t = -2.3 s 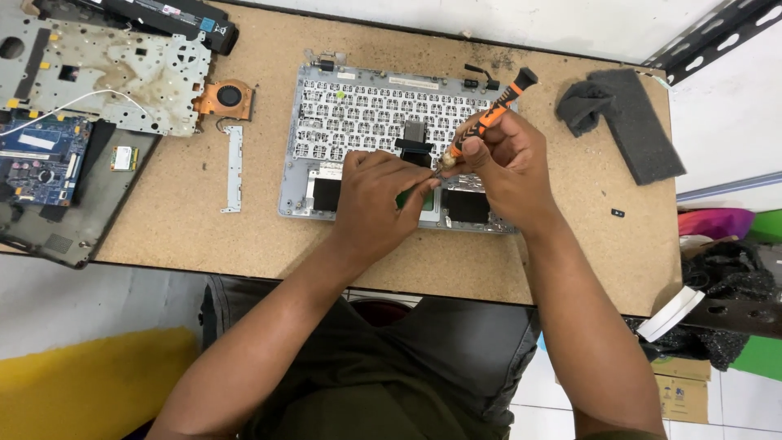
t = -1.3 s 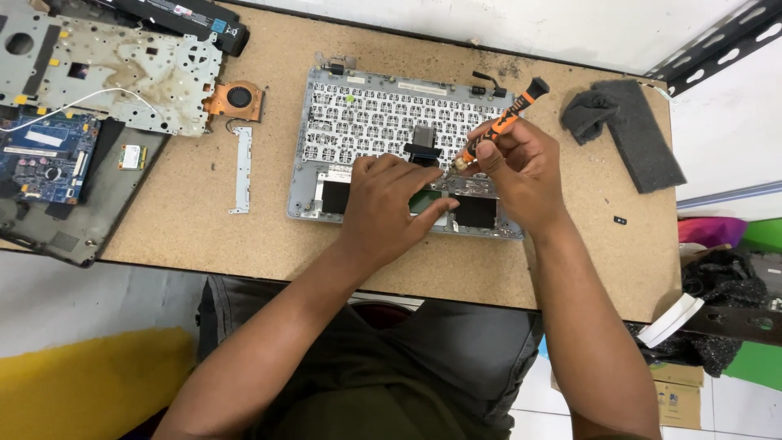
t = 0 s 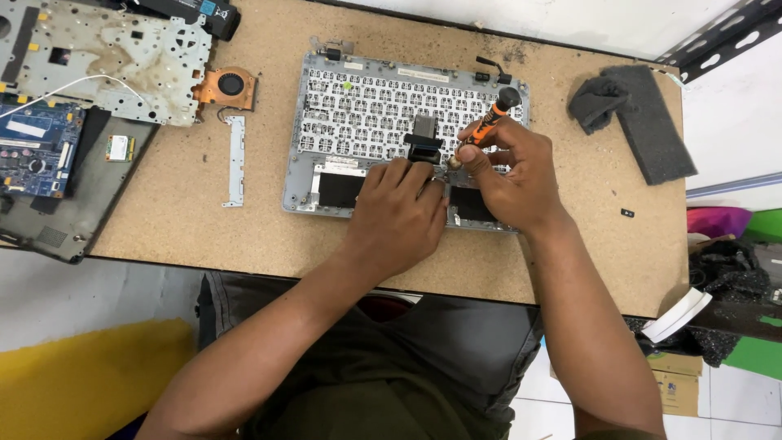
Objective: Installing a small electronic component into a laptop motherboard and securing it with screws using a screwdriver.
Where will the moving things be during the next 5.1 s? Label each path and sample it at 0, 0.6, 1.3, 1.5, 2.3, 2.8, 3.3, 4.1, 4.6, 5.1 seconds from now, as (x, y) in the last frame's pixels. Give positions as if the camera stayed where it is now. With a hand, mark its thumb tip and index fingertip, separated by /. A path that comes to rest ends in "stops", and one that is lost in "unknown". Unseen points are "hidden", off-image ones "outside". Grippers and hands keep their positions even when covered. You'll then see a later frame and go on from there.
orange and black precision screwdriver: (481, 130) (481, 129) (474, 136) (479, 139) (482, 152) (488, 123) (488, 128) (473, 139) (489, 129) (489, 139)
left hand: (445, 199)/(439, 188) (446, 198)/(438, 187) (441, 192)/(440, 182) (482, 163)/(470, 115) (518, 149)/(517, 118) (501, 127)/(510, 93) (504, 135)/(503, 98) (504, 144)/(493, 112) (507, 137)/(504, 125) (505, 147)/(490, 134)
right hand: (460, 143)/(466, 145) (458, 146)/(463, 144) (445, 158)/(466, 152) (447, 153)/(461, 154) (442, 154)/(458, 154) (458, 137)/(469, 152) (462, 129)/(474, 146) (459, 147)/(469, 157) stops

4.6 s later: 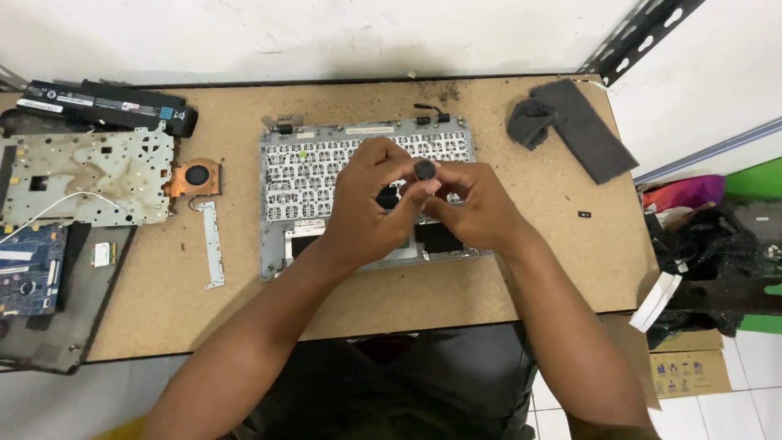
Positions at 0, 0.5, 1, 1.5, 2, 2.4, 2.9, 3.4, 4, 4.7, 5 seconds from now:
orange and black precision screwdriver: (424, 176) (427, 184) (417, 174) (408, 177) (410, 174) (414, 172) (416, 178) (418, 178) (423, 174) (422, 181) (425, 186)
left hand: (438, 182)/(434, 171) (439, 191)/(424, 181) (420, 184)/(422, 171) (429, 193)/(404, 178) (425, 186)/(395, 184) (428, 189)/(402, 186) (426, 192)/(403, 188) (425, 194)/(406, 187) (424, 193)/(410, 181) (422, 189)/(415, 188) (423, 191)/(416, 191)
right hand: (407, 201)/(401, 193) (408, 198)/(418, 188) (412, 204)/(410, 191) (405, 209)/(409, 197) (411, 204)/(403, 196) (416, 200)/(410, 197) (401, 199)/(404, 202) (404, 203)/(407, 200) (413, 209)/(419, 198) (413, 197)/(409, 194) (412, 197)/(412, 194)

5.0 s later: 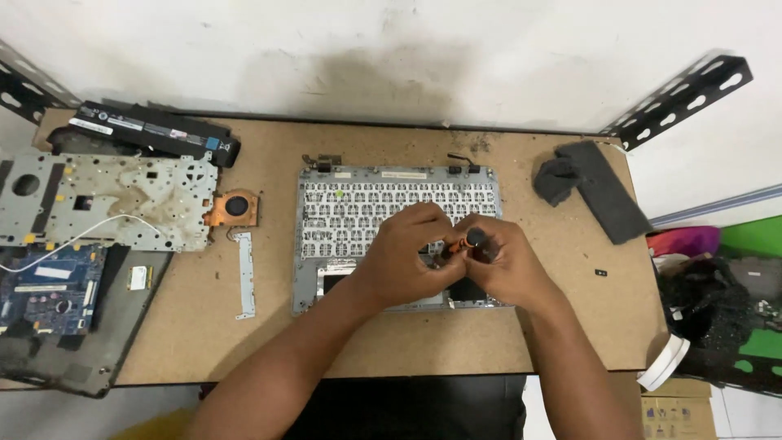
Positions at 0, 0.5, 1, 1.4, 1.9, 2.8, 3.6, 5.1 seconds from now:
orange and black precision screwdriver: (463, 244) (471, 242) (463, 240) (461, 241) (459, 232) (469, 224) (556, 169) (534, 195)
left hand: (463, 251)/(457, 251) (474, 254)/(466, 251) (463, 253)/(456, 250) (462, 254)/(458, 252) (468, 250)/(460, 242) (461, 246)/(460, 232) (381, 216)/(378, 210) (386, 237)/(389, 240)
right hand: (448, 251)/(449, 249) (445, 257)/(451, 252) (444, 253)/(456, 252) (443, 255)/(454, 252) (438, 253)/(454, 245) (445, 243)/(452, 238) (535, 185)/(540, 187) (508, 216)/(511, 207)

